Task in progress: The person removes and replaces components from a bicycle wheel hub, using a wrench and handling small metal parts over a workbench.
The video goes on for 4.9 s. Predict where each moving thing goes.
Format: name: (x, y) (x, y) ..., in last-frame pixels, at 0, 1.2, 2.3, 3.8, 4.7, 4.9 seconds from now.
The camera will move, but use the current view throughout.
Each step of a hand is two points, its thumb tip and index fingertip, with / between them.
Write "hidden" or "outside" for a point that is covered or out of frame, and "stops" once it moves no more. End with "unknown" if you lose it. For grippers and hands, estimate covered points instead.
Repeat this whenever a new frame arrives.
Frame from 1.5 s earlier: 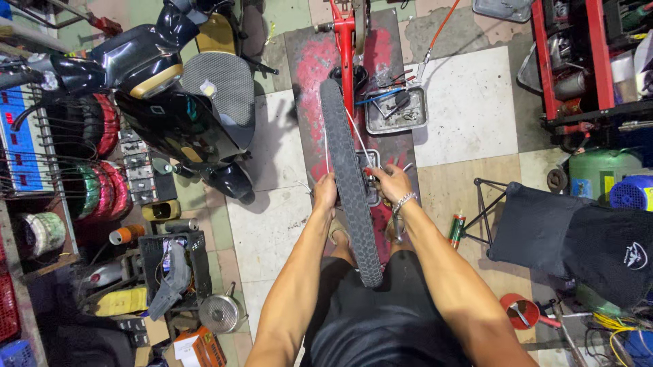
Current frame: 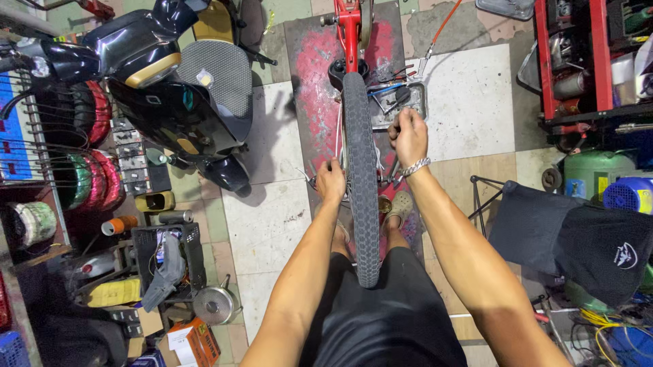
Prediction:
silver wrench: (395, 163) hidden (397, 165) (388, 165) (450, 162) (477, 188)
left hand: (334, 158)/(336, 167) (337, 161)/(339, 168) (336, 166)/(338, 170) (336, 162)/(337, 167) (305, 184)/(306, 186) (335, 238)/(337, 246)
right hand: (407, 108)/(400, 124) (395, 108)/(392, 121) (400, 104)/(398, 121) (390, 112)/(389, 128) (479, 105)/(471, 126) (574, 162)/(527, 177)

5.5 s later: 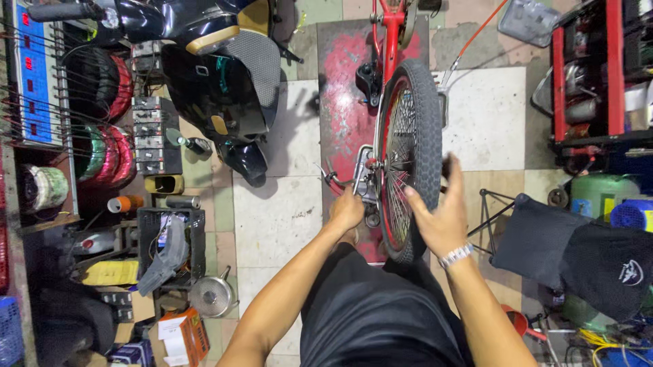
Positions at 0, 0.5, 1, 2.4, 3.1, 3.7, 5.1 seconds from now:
silver wrench: (356, 187) (371, 177) (366, 197) (369, 188) (369, 189) (369, 199) (365, 184)
left hand: (358, 194)/(352, 191) (376, 190)/(370, 193) (370, 200)/(367, 212) (381, 199)/(375, 210) (375, 194)/(373, 211) (372, 201)/(368, 213) (365, 184)/(369, 191)
right hand: (413, 189)/(456, 157) (412, 186)/(444, 159) (412, 189)/(439, 156) (411, 201)/(441, 165) (414, 198)/(440, 163) (411, 198)/(437, 164) (409, 211)/(441, 177)

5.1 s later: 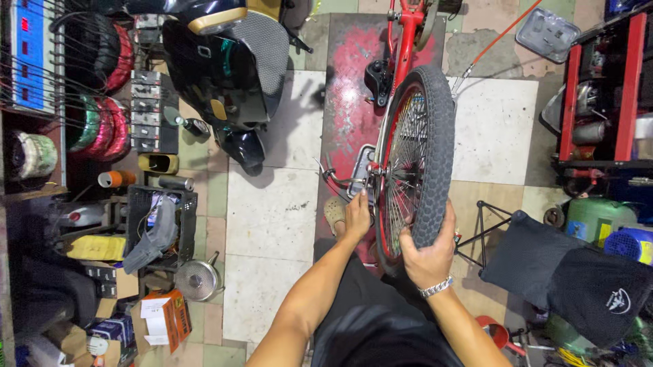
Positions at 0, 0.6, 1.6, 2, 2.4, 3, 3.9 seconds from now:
silver wrench: (363, 190) (369, 191) (369, 190) (366, 193) (369, 196) (366, 200) (364, 213)
bicycle wheel with gray tire: (413, 171) (426, 171) (429, 168) (429, 172) (428, 175) (425, 169) (423, 184)
left hand: (364, 190)/(367, 197) (382, 202)/(371, 207) (371, 187)/(374, 196) (367, 192)/(366, 204) (376, 202)/(368, 206) (369, 205)/(362, 219) (366, 217)/(362, 229)

